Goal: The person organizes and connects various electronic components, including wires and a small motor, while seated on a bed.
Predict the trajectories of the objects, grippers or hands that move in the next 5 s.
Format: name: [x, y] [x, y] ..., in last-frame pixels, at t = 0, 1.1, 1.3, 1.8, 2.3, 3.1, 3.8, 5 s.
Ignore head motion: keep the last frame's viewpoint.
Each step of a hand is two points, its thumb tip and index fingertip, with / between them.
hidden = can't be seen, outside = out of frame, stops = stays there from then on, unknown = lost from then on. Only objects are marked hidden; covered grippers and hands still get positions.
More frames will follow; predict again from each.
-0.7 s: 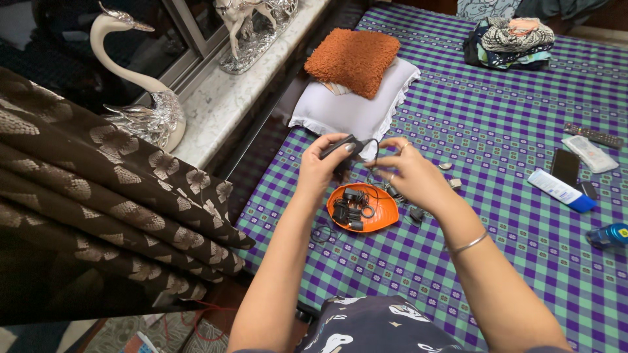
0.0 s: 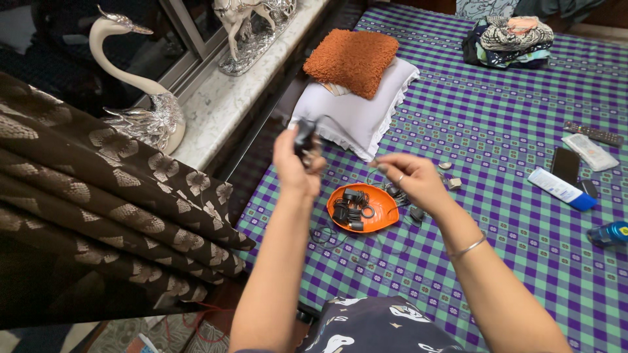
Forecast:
black power adapter with cord: [305, 138] [328, 137] [311, 133] [370, 177] [354, 168] [379, 186] [357, 167] [363, 176]
left hand: [294, 126]/[298, 127] [321, 126]/[319, 132] [302, 119]/[314, 132] [369, 163]/[360, 162] [348, 151]/[351, 155] [376, 170]/[373, 174] [349, 156]/[350, 162] [357, 164]/[359, 175]
right hand: [390, 164]/[379, 163] [373, 158]/[371, 153] [359, 195]/[349, 187] [375, 156]/[377, 151] [367, 184]/[359, 169] [386, 186]/[380, 182] [365, 197]/[367, 191] [373, 195]/[372, 189]

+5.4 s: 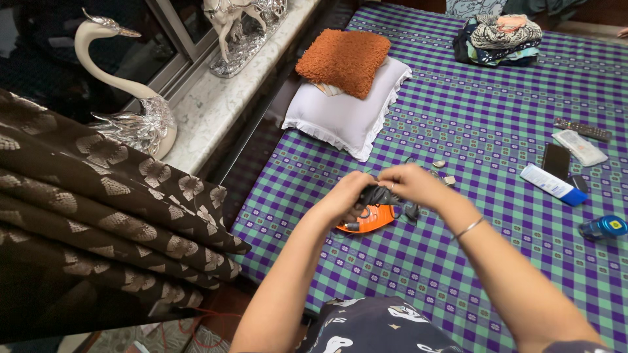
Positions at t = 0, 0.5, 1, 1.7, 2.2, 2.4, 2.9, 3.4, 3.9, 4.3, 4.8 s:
black power adapter with cord: [374, 194] [358, 173] [377, 191] [367, 185] [362, 180] [352, 180] [367, 188] [368, 198] [354, 180] [369, 201] [359, 186]
left hand: [369, 179]/[366, 187] [353, 162]/[345, 166] [375, 179]/[359, 183] [360, 174]/[359, 185] [355, 169]/[347, 174] [343, 167]/[349, 184] [359, 176]/[347, 179] [362, 184]/[359, 192] [344, 168]/[341, 176] [366, 188]/[357, 192] [348, 175]/[352, 191]
right hand: [380, 189]/[378, 187] [373, 201]/[374, 196] [377, 179]/[382, 176] [378, 205]/[375, 199] [370, 191]/[377, 188] [370, 213]/[366, 207] [374, 185]/[379, 181] [372, 184]/[374, 178] [369, 209]/[367, 199] [375, 187]/[379, 183] [369, 211]/[365, 203]

